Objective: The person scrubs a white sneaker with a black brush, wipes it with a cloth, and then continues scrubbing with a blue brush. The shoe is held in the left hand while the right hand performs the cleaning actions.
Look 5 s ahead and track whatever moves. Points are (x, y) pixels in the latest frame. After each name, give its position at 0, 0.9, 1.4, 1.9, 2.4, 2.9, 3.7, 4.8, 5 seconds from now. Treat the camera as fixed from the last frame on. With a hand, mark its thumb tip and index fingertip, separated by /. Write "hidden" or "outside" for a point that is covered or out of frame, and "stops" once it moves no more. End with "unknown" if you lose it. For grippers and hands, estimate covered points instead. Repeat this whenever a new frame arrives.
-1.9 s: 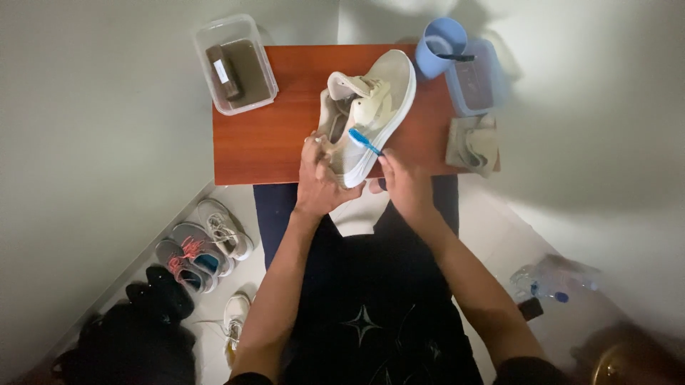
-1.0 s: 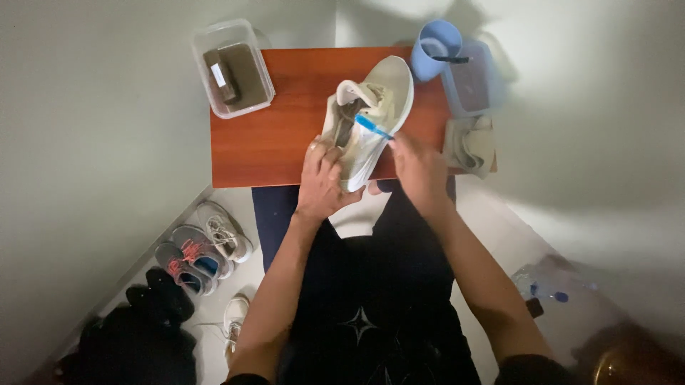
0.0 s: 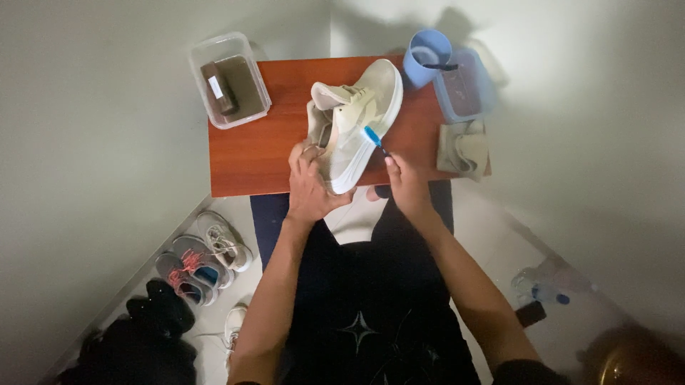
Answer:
blue toothbrush: (382, 149) (370, 155) (382, 140) (370, 163) (371, 169) (377, 155) (369, 159) (369, 159) (375, 146)
right hand: (388, 159)/(388, 151) (372, 161)/(373, 153) (385, 150)/(388, 143) (369, 171)/(371, 163) (373, 174)/(375, 165) (381, 164)/(384, 156) (372, 169)/(375, 163) (373, 167)/(376, 160) (379, 156)/(383, 154)

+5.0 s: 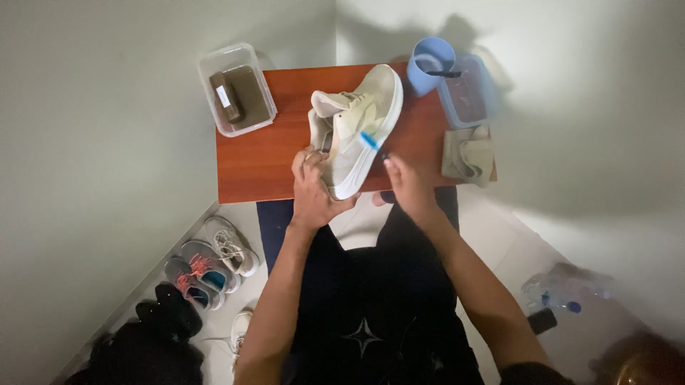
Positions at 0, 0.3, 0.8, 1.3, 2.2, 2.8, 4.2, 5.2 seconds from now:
white sneaker: (356, 129) (355, 129) (355, 128) (360, 131) (366, 124) (369, 120) (355, 120) (349, 119)
blue toothbrush: (381, 153) (386, 152) (370, 166) (361, 179) (443, 131) (460, 70) (385, 154) (380, 153)
left hand: (362, 193)/(329, 163) (361, 195)/(328, 163) (363, 194)/(328, 166) (366, 193)/(334, 166) (381, 186)/(367, 169) (383, 179)/(374, 168) (370, 182)/(335, 152) (368, 181)/(329, 151)
right hand: (385, 164)/(389, 161) (388, 160)/(392, 157) (375, 174)/(377, 169) (365, 188)/(366, 179) (452, 152)/(457, 145) (478, 74)/(474, 80) (402, 160)/(398, 156) (386, 159)/(386, 154)

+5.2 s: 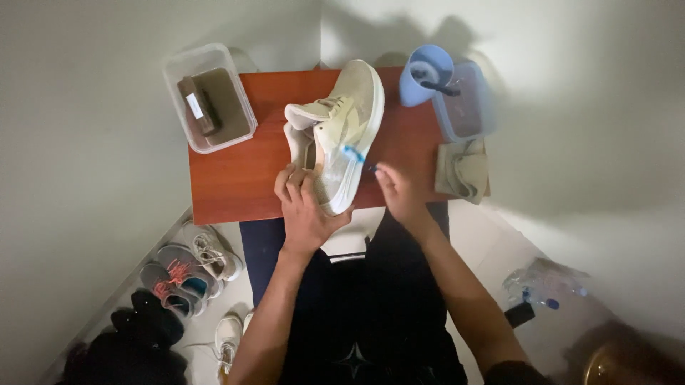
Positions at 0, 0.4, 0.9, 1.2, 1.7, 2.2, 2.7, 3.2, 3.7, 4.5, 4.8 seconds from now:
blue toothbrush: (369, 166) (365, 164) (358, 184) (356, 189) (355, 193) (362, 175) (372, 148) (359, 177) (377, 150) (348, 192) (361, 172)
left hand: (357, 201)/(315, 172) (354, 201)/(319, 173) (356, 202)/(316, 181) (353, 202)/(312, 180) (356, 205)/(318, 182) stops
right hand: (376, 173)/(376, 166) (373, 173)/(373, 163) (367, 186)/(367, 175) (369, 194)/(368, 183) (368, 200)/(364, 189) (365, 183)/(367, 172) (380, 159)/(384, 152) (363, 184)/(363, 176) (381, 162)/(380, 164) (353, 196)/(349, 184) (368, 184)/(371, 176)

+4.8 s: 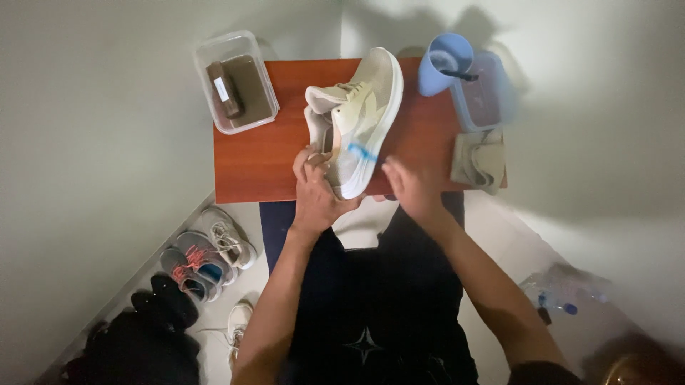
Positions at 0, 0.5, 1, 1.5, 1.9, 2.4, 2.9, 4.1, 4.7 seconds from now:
blue toothbrush: (376, 159) (386, 146) (377, 145) (389, 128) (385, 138) (385, 133) (388, 124) (384, 146) (387, 137)
right hand: (382, 171)/(386, 164) (392, 157)/(398, 153) (383, 161)/(386, 154) (393, 137)/(391, 141) (390, 144)/(391, 145) (392, 145)/(394, 140) (394, 132)/(396, 130) (387, 157)/(391, 162) (395, 147)/(397, 148)

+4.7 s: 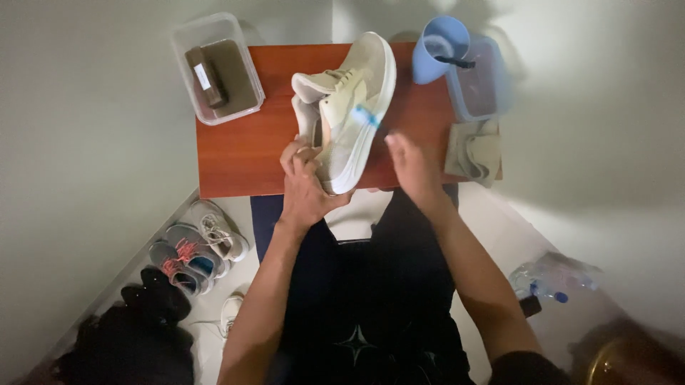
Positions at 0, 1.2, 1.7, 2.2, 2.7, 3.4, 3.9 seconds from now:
blue toothbrush: (380, 126) (372, 135) (379, 132) (375, 150) (360, 167) (362, 180) (374, 163)
left hand: (357, 184)/(322, 162) (359, 183)/(324, 165) (361, 182)/(330, 166) (363, 182)/(330, 162) (361, 183)/(325, 160) (362, 185)/(329, 160) (365, 185)/(337, 163)
right hand: (388, 136)/(391, 138) (377, 145)/(378, 147) (381, 147)/(381, 149) (379, 162)/(379, 171) (367, 173)/(370, 177) (374, 184)/(374, 171) (387, 168)/(388, 162)

